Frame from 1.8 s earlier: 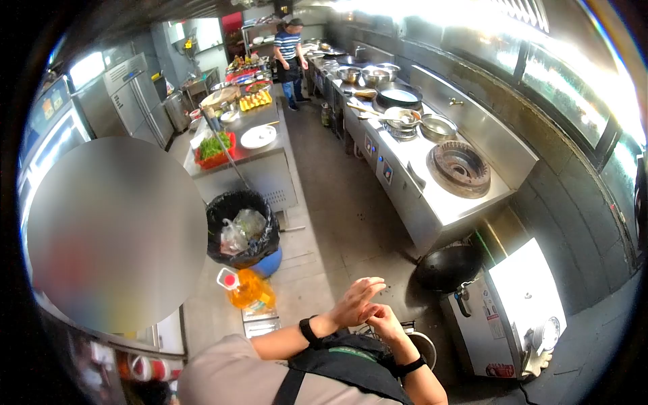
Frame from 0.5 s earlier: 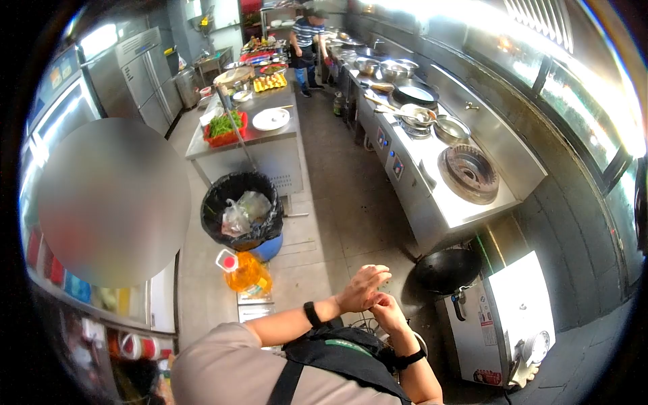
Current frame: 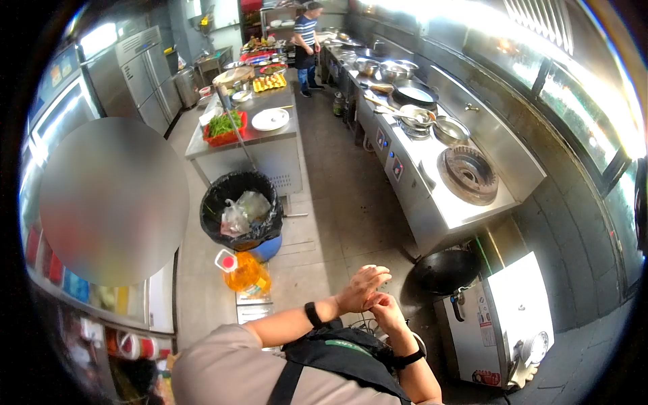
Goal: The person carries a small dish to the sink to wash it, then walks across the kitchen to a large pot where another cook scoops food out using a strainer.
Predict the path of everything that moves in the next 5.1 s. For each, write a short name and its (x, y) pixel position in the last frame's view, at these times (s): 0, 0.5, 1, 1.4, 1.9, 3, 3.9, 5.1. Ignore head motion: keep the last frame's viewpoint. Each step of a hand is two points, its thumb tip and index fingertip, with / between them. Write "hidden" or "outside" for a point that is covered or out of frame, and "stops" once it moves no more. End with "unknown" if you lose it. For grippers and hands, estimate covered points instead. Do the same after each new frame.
left hand: (385, 297)/(389, 278) (384, 293)/(386, 273) (377, 289)/(382, 274) (371, 288)/(375, 274) (367, 282)/(368, 265) (319, 268)/(316, 274) (312, 272)/(304, 276) (313, 308)/(308, 305)
right hand: (368, 304)/(366, 305) (367, 304)/(363, 301) (363, 298)/(361, 297) (359, 302)/(355, 300) (357, 297)/(359, 296) (314, 277)/(315, 278) (400, 355)/(395, 355) (377, 370)/(372, 373)

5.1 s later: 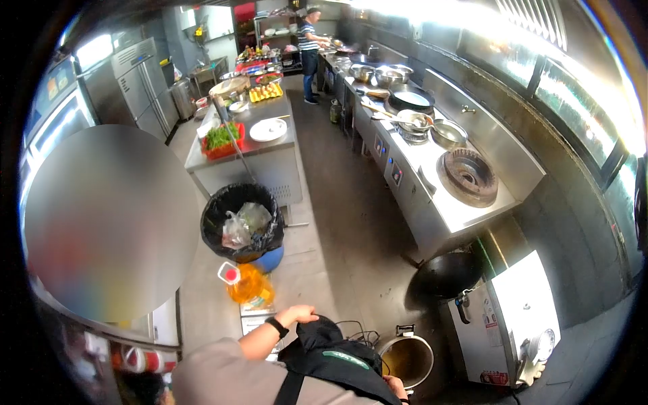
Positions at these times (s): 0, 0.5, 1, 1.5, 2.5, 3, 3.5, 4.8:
left hand: (319, 319)/(313, 316) (320, 318)/(315, 315) (320, 317)/(315, 313) (322, 318)/(316, 315) (371, 325)/(367, 320) (390, 350)/(386, 346) (379, 342)/(374, 338) (339, 262)/(334, 263)
right hand: (385, 377)/(380, 380) (383, 380)/(383, 381) (385, 377)/(382, 380) (383, 377)/(380, 381) (396, 401)/(393, 403) (405, 399)/(403, 399) (399, 375)/(398, 377) (408, 323)/(407, 323)

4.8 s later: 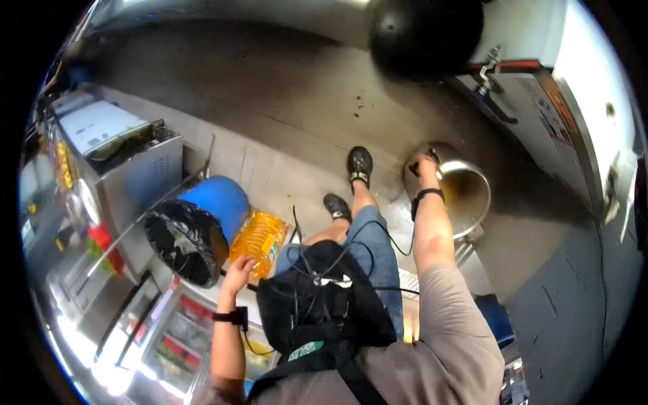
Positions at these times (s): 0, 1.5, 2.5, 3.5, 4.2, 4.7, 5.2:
large steel pot with black handles: (452, 194) (369, 144) (232, 125) stops
left hand: (253, 260)/(253, 259) (210, 263)/(212, 260) (215, 287)/(218, 284) (228, 367)/(224, 360) outside outside outside/(215, 400)
right hand: (420, 157)/(419, 154) (310, 138)/(309, 139) (204, 262)/(208, 260) (239, 388)/(233, 378) outside outside outside

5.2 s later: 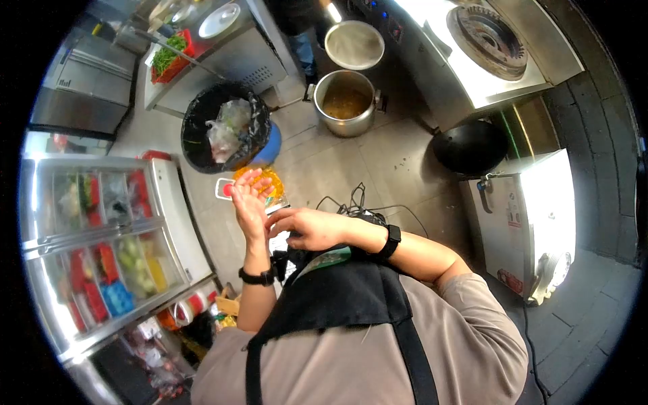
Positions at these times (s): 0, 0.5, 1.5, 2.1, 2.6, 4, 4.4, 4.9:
left hand: (230, 188)/(250, 171) (280, 209)/(277, 205) (277, 239)/(277, 240) stops
right hand: (293, 244)/(271, 235) (361, 205)/(353, 198) (395, 221)/(393, 217) stops

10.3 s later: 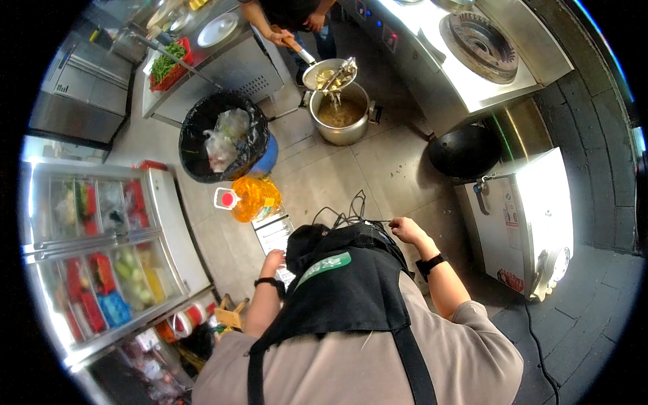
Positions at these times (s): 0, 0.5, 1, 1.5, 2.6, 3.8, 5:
metal strainer with wooden handle: (329, 76) (329, 76) (329, 76) (329, 76) (329, 76) (329, 76) (212, 87)
left hand: (284, 252)/(285, 253) (285, 252)/(285, 254) (285, 253)/(285, 254) (284, 253)/(285, 254) (284, 251)/(285, 253) (252, 224)/(256, 226) (242, 219)/(247, 220)
right hand: (394, 230)/(391, 226) (393, 230)/(391, 227) (394, 232)/(391, 228) (393, 231)/(390, 226) (391, 226)/(389, 221) (294, 115)/(288, 111) (261, 59)/(256, 60)

